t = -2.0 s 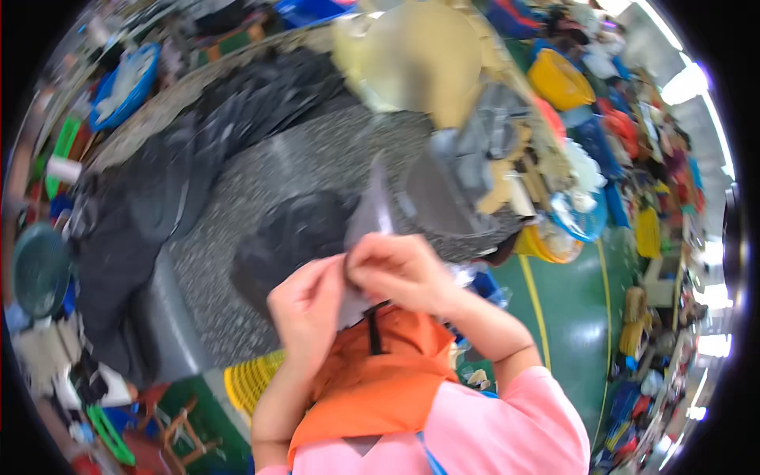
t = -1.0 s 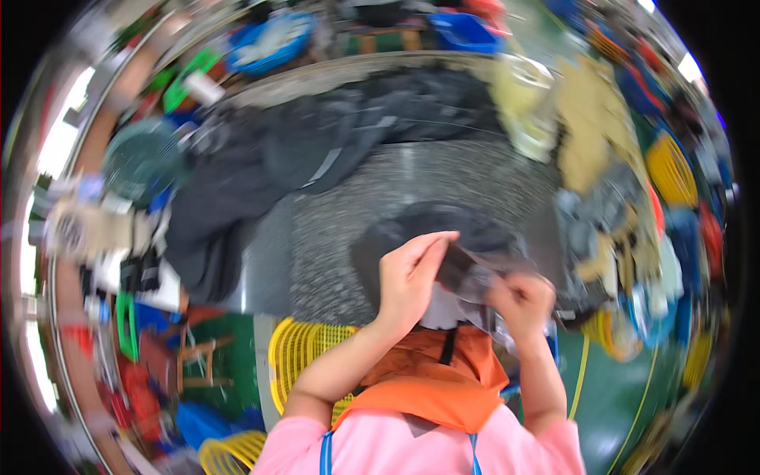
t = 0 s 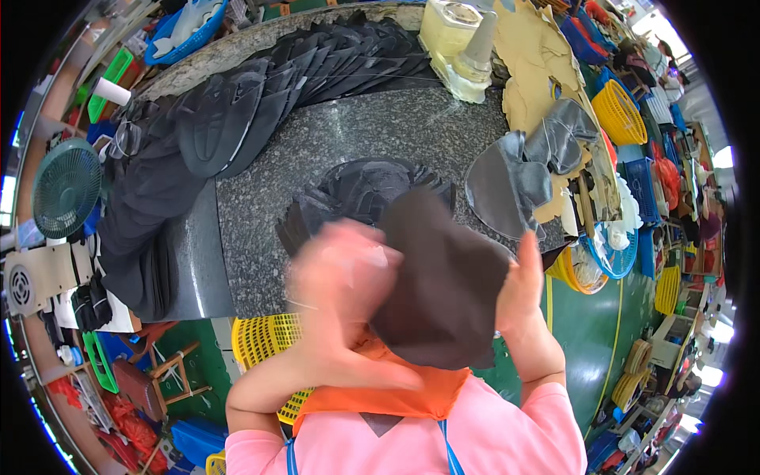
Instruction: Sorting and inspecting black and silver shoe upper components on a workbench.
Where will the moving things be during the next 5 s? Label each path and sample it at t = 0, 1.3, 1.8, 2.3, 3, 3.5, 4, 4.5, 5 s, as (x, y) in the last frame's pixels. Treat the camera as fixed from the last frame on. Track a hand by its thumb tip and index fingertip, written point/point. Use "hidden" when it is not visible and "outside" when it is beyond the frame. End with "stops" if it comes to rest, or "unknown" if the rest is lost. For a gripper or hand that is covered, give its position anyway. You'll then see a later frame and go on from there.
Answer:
dark brown fabric lining piece: (437, 283) (378, 219) (371, 237) (371, 237) hidden hidden hidden hidden hidden
dark brown fabric lining piece: (496, 190) (496, 190) (496, 190) (496, 190) (496, 190) (487, 197) (465, 236) (464, 254) (467, 254)
black shoe upper with white toe patch: (217, 121) (217, 121) (219, 125) (227, 115) (364, 217) stops
left hand: (424, 329)/(400, 246) (415, 299)/(417, 242) (213, 175)/(208, 148) (212, 153)/(219, 134) (279, 207)/(247, 174) (415, 287)/(423, 256) (430, 256)/(438, 229) (426, 261)/(444, 230) (435, 251)/(438, 239)
right hand: (531, 231)/(454, 230) (440, 212)/(447, 213) (477, 192)/(480, 198) (394, 193)/(394, 183) (453, 230)/(460, 218) (465, 229)/(459, 226) (475, 203)/(483, 226) (451, 236)/(448, 235) (454, 250)/(451, 257)

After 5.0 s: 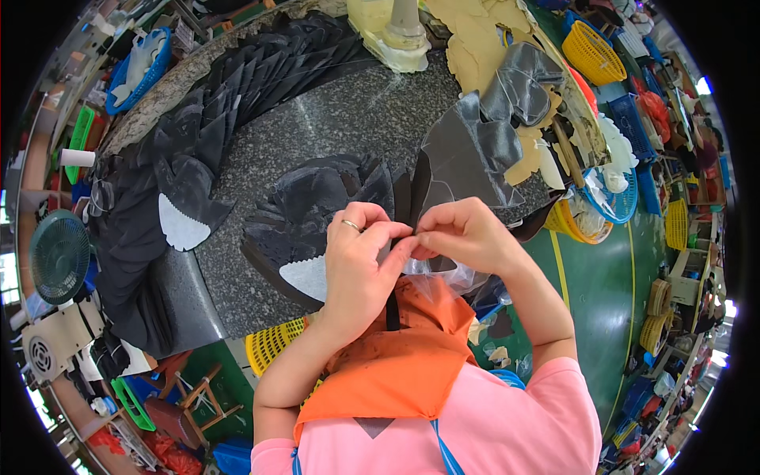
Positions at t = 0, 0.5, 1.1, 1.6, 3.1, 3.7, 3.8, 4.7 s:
dark brown fabric lining piece: (425, 243) (436, 195) (343, 242) (364, 210) (387, 248) (407, 263) (388, 262) (350, 244)
clear plastic backing film: (430, 249) (441, 189) (392, 248) (377, 220) hidden hidden hidden hidden
left hand: (401, 242)/(401, 228) (373, 225)/(379, 211) (288, 231)/(298, 219) (326, 239)/(327, 225) (276, 287)/(272, 289) (331, 276)/(366, 245) (324, 291)/(334, 260) (280, 253)/(272, 259)
right hand: (421, 237)/(421, 244) (400, 232)/(403, 236) (392, 247)/(423, 257) (372, 224)/(377, 190) (409, 229)/(404, 215) (440, 240)/(434, 223) (429, 241)/(423, 219) (385, 231)/(389, 221)

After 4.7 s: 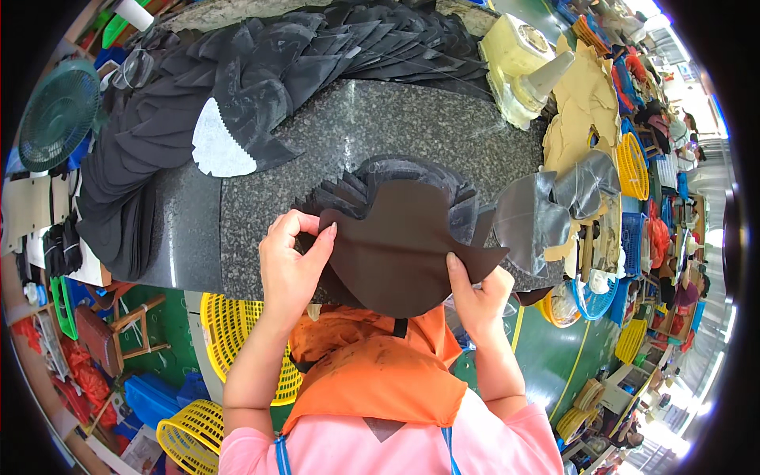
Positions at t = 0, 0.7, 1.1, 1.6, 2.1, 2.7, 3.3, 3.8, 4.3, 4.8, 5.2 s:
dark brown fabric lining piece: (401, 249) (393, 241) (402, 234) (383, 232) hidden hidden hidden hidden hidden hidden hidden
dark brown fabric lining piece: (522, 222) (522, 222) (522, 222) (522, 222) (518, 215) (495, 258) (459, 268) (461, 261) (484, 285) (398, 260) (397, 253)
black shoe upper with white toe patch: (240, 126) (240, 126) (240, 126) (237, 122) (398, 225) (419, 211) (419, 211) (419, 211) (419, 211) hidden hidden
clear plastic backing film: hidden hidden hidden hidden (514, 207) (467, 242) (455, 254) (476, 284) hidden hidden hidden
left hand: (330, 228)/(317, 231) (322, 211)/(309, 213) unknown
right hand: (447, 255)/(455, 248) (440, 242)/(455, 245) (465, 220)/(477, 227) (494, 232)/(497, 222) (508, 235)/(507, 233) (468, 271)/(461, 268) (447, 276)/(459, 290) (521, 275)/(524, 261) (581, 306)/(517, 251) (449, 253)/(455, 244) (441, 246)/(451, 240)

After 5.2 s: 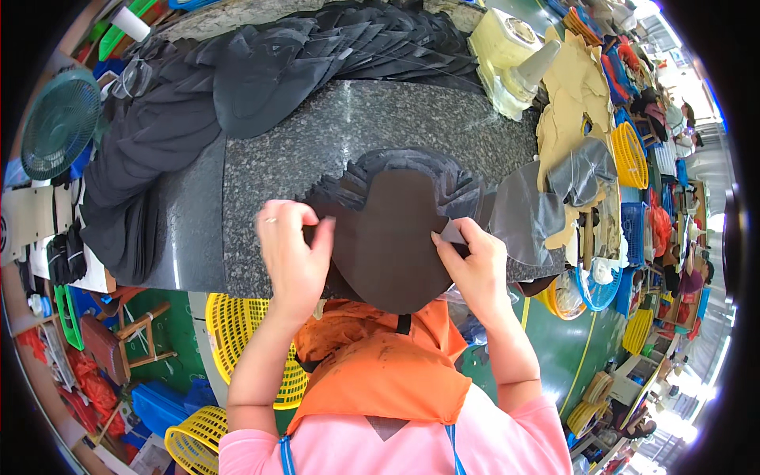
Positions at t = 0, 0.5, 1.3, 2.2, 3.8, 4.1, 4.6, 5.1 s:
dark brown fabric lining piece: (394, 243) (407, 225) (401, 240) hidden hidden hidden hidden hidden
dark brown fabric lining piece: (522, 214) (522, 214) (522, 214) (521, 204) (483, 216) (413, 220) (460, 275) (402, 248)
black shoe upper with white toe patch: (259, 83) (259, 83) (268, 66) (405, 219) (409, 194) stops
clear plastic backing film: hidden hidden hidden (518, 203) (475, 226) (468, 258) hidden hidden
left hand: (318, 223)/(312, 219) (419, 318)/(441, 264) (261, 109)/(258, 96) (407, 305)/(428, 277) (462, 225)/(468, 214) (370, 154)/(383, 157) (359, 350)/(364, 210) (341, 237)/(331, 238)
right hand: (439, 237)/(449, 230) (462, 208)/(471, 212) (425, 181)/(420, 169) (492, 233)/(493, 225) (481, 229)/(494, 221) (504, 256)/(507, 244) (541, 275)/(482, 245) (452, 248)/(457, 240)

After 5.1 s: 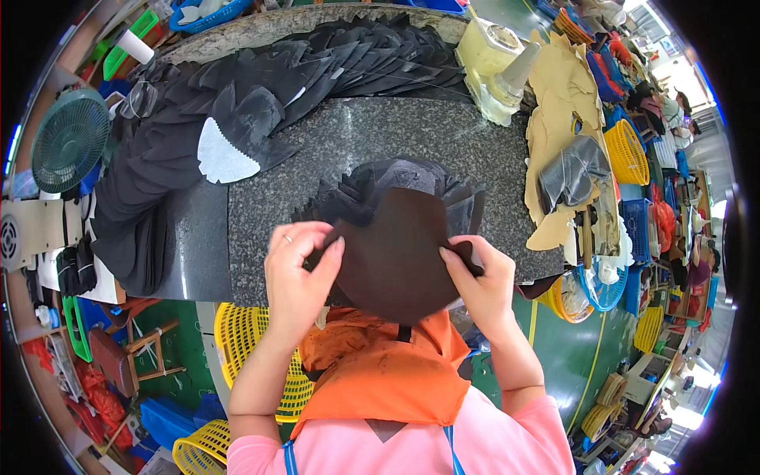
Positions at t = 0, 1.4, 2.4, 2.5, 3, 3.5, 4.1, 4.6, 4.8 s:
bundle of film-backed lining pieces: (574, 172) (573, 176) (584, 225) (588, 229) (566, 226) (480, 105) (444, 101) (582, 202) (569, 185)
thin white tie band: hidden hidden hidden hidden (560, 173) (488, 157) (457, 251) (433, 309) (433, 309)
left hand: (338, 245)/(329, 246) (421, 302)/(437, 261) (524, 219)/(579, 177) (526, 239)/(563, 184) (496, 205)/(536, 183) (429, 86)/(425, 72) (361, 61)/(356, 43) (528, 148)/(528, 116) (517, 123)/(505, 104)
right hand: (445, 253)/(450, 244) (557, 170)/(570, 166) (565, 177)/(559, 169) (565, 172)/(560, 163) (593, 176)/(590, 155) (533, 209)/(529, 178) (517, 251)/(520, 244) (589, 214)/(592, 199) (583, 209)/(598, 204)

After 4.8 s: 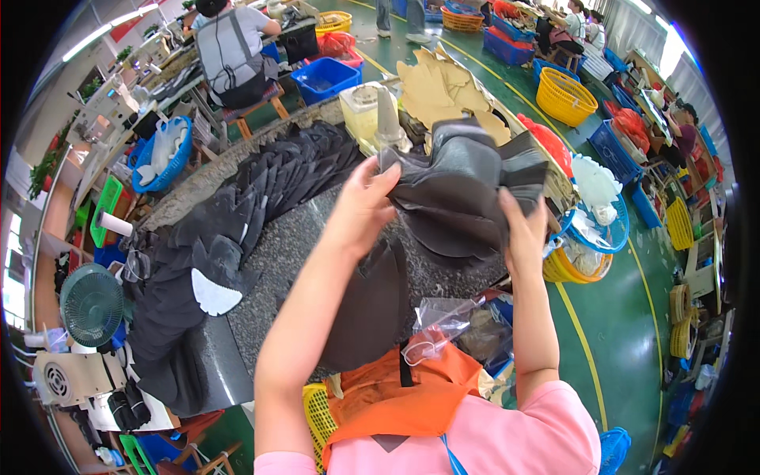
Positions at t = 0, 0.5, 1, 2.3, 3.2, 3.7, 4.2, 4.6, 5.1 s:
dark brown fabric lining piece: hidden (450, 199) (452, 205) (395, 274) (350, 305) (401, 311) (364, 346) (348, 315) (351, 304)
black shoe upper with white toe patch: (221, 277) (223, 278) (216, 272) (320, 294) (320, 294) (320, 294) (320, 294) hidden hidden
bundle of film-backed lining pieces: (457, 190) (456, 206) stops
clear plastic backing film: hidden hidden (449, 203) (395, 268) (448, 298) (433, 303) (415, 309) (395, 315) (395, 315)
left hand: (388, 173)/(383, 158) (207, 320)/(205, 285) (206, 299)/(202, 283) (376, 282)/(376, 274) (322, 267)/(331, 259) (310, 350)/(345, 300) (311, 343)/(315, 345) (303, 325)/(298, 328) (385, 333)/(372, 298)
right hand: (499, 195)/(519, 177) (457, 241)/(457, 229) (465, 244)/(464, 240) (397, 290)/(397, 291) (474, 267)/(468, 252) (488, 235)/(402, 266) (398, 292)/(395, 286) (379, 282)/(380, 276) (387, 272)/(392, 270)

